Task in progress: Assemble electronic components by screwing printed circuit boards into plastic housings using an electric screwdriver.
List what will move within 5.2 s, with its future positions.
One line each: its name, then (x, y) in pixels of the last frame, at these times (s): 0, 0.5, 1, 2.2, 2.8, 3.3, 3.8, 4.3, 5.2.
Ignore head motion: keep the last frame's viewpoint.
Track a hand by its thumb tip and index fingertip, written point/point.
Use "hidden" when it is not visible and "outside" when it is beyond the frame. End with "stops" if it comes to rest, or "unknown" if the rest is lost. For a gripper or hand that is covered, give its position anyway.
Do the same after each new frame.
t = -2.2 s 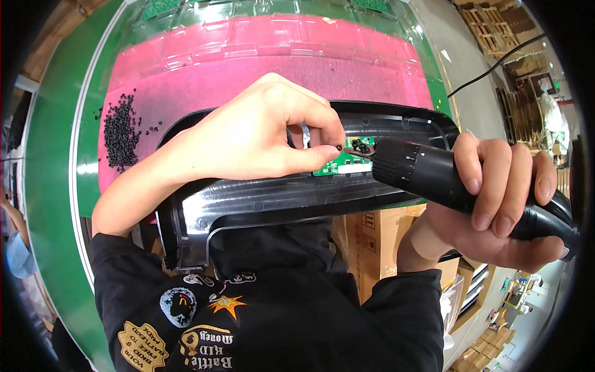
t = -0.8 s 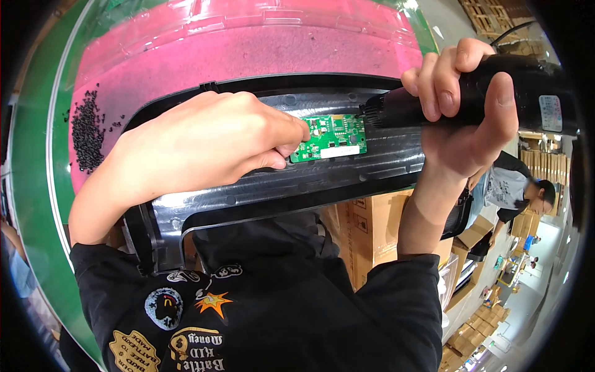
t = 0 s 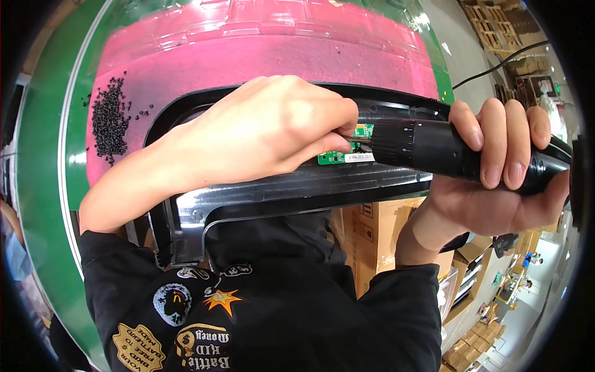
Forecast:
black electric screwdriver: (460, 151) (455, 130) (456, 122) (452, 108) (462, 143) (461, 166) (455, 159) (453, 157) (451, 171)
left hand: (334, 149)/(333, 128) (315, 132)/(332, 106) (318, 136)/(331, 105) (307, 120)/(308, 107) (324, 132)/(325, 116) (334, 144)/(334, 121) (325, 133)/(330, 117) (335, 108)/(316, 95) (326, 150)/(326, 130)
right hand: (569, 189)/(544, 145) (570, 154)/(539, 100) (532, 109)/(482, 74) (464, 81)/(408, 65) (562, 174)/(527, 125) (559, 248)/(551, 187) (557, 229)/(526, 151) (517, 172)/(446, 111) (549, 243)/(528, 182)

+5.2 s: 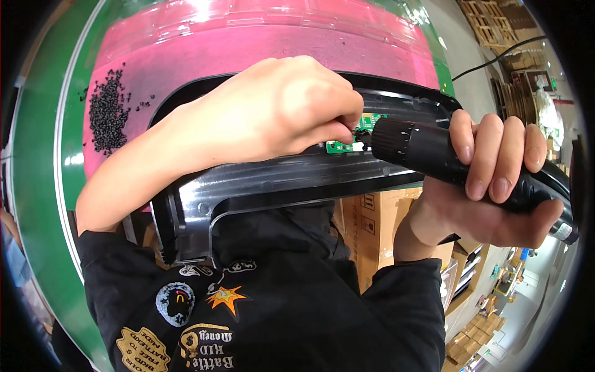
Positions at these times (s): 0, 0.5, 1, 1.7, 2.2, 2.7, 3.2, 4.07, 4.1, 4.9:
black electric screwdriver: (456, 160) (466, 178) (483, 143) (485, 128) (483, 98) (415, 40) (391, 42) stops
black plastic housing: (297, 163) (297, 163) (297, 163) (297, 163) (300, 134) (314, 145) (22, 131) (22, 217) stops
green circuit board: (357, 135) (357, 135) (357, 135) (357, 135) (357, 130) (361, 152) hidden (26, 233) stops
black plastic housing: hidden hidden hidden hidden (465, 240) (465, 240) (465, 240) (494, 192) (494, 188) (294, 125)
left hand: (337, 138)/(337, 118) (342, 147)/(348, 122) (325, 130)/(338, 114) (328, 120)/(342, 106) (226, 83)/(224, 61) (225, 121)/(203, 108) (34, 193)/(24, 178) (23, 136)/(19, 115) (45, 96)/(47, 70) (211, 72)/(196, 63)
right hand: (555, 222)/(534, 165) (546, 258)/(540, 197) (522, 136)/(493, 115) (505, 124)/(476, 104) (486, 98)/(465, 87) (456, 27)/(444, 27) (475, 184)/(480, 186) (471, 212)/(475, 212) (473, 211)/(477, 211) outside

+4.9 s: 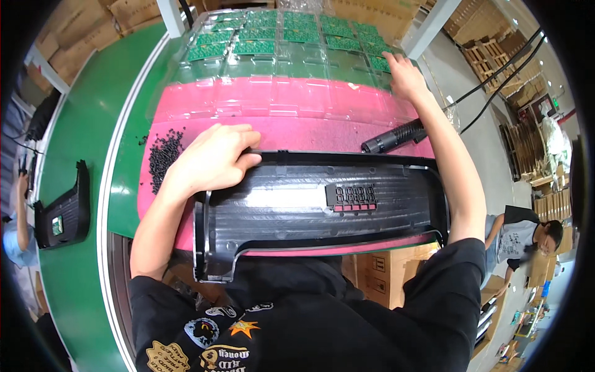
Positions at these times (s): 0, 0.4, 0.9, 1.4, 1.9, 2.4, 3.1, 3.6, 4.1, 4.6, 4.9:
black electric screwdriver: (400, 137) (400, 137) (400, 137) (400, 137) (400, 137) (400, 137) (400, 137) (400, 137) (397, 119) (414, 106) (426, 173)
green circuit board: (379, 64) (383, 55) (319, 99) (332, 160) (333, 176) (328, 192) (329, 200) (338, 184) stops
left hand: (258, 159)/(246, 150) (255, 168)/(242, 154) (319, 151)/(327, 118) (326, 181)/(339, 154) (301, 189)/(319, 149) (295, 200)/(312, 166) (294, 208)/(311, 175) (208, 122)/(211, 105) (182, 152)/(189, 142) (187, 123)/(191, 114) (307, 165)/(325, 156)
right hand: (397, 80)/(387, 51) (396, 65)/(384, 36) (345, 118)/(350, 77) (371, 176)/(373, 132) (363, 194)/(367, 155) (358, 202)/(359, 169) (359, 209)/(359, 176) (428, 158)/(448, 126) (412, 96)/(420, 85) (441, 96)/(430, 53) (538, 181)/(506, 126)

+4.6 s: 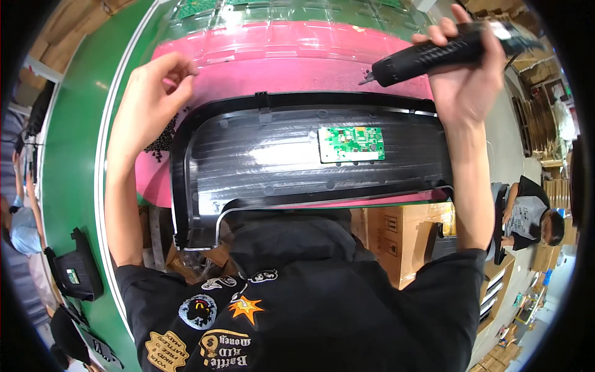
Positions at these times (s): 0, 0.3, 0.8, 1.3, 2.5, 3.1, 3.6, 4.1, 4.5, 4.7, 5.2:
black electric screwdriver: (442, 54) (474, 120) (461, 98) (442, 92) (419, 72) (420, 64) (402, 54) (354, 50) (332, 46) (328, 42) (326, 42)
left hand: (184, 82)/(188, 72) (334, 110)/(354, 100) (343, 100)/(356, 83) (353, 108)/(363, 88) (346, 107)/(356, 96) (335, 114)/(336, 104) (317, 118)/(320, 110) (314, 103)/(315, 93) (310, 96)/(308, 85) (304, 90)/(303, 81) (300, 85)/(302, 78)

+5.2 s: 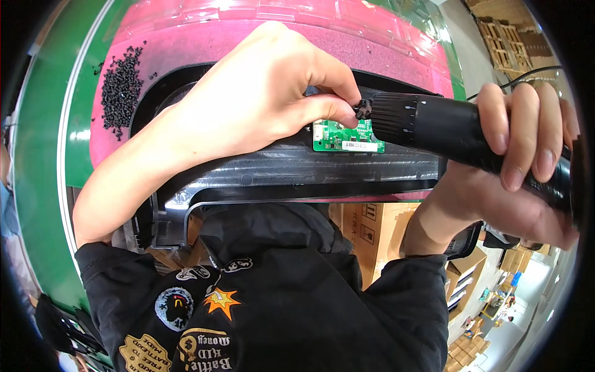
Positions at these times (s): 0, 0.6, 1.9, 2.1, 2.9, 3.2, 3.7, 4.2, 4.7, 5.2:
black electric screwdriver: (470, 135) (446, 92) (466, 156) (474, 170) (457, 186) (449, 181) (487, 228) (510, 211) (514, 191) (517, 193)
left hand: (341, 111)/(345, 97) (329, 70)/(316, 65) (325, 128)/(329, 107) (340, 135)/(350, 112) (345, 95)/(313, 90) (322, 98)/(319, 87) (351, 147)/(353, 132) (354, 156)/(380, 120) (372, 240)/(404, 222) (310, 341)/(337, 329)
right hand: (572, 196)/(539, 104) (567, 168)/(476, 44) unknown

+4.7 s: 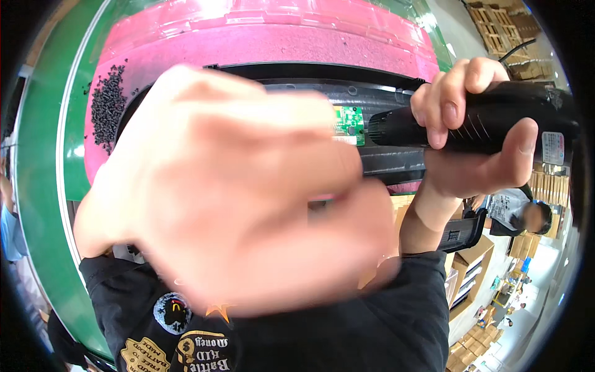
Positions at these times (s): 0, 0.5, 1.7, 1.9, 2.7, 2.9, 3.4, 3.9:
black electric screwdriver: (470, 121) (474, 120) (436, 65) (395, 40) (383, 44) stops
black plastic housing: (372, 153) (372, 153) (292, 202) (301, 239) hidden (18, 240) hidden hidden
green circuit board: (344, 126) (344, 126) (333, 148) (337, 167) hidden (16, 229) hidden hidden
black plastic housing: hidden (459, 247) (459, 247) (459, 247) (444, 229) (442, 239) (448, 228) (459, 228)
left hand: (277, 195)/(304, 170) (176, 273)/(169, 243) (171, 262)/(175, 265) (152, 279)/(201, 236) (39, 265)/(36, 240) (39, 242)/(39, 221) (42, 195)/(53, 176) (139, 149)/(158, 154)
right hand: (544, 136)/(467, 72) (534, 121)/(455, 68) (484, 31)/(464, 35) (482, 49)/(470, 50) (425, 208)/(423, 224) (429, 221)/(421, 232) (430, 211)/(424, 219) (465, 217)/(466, 210)

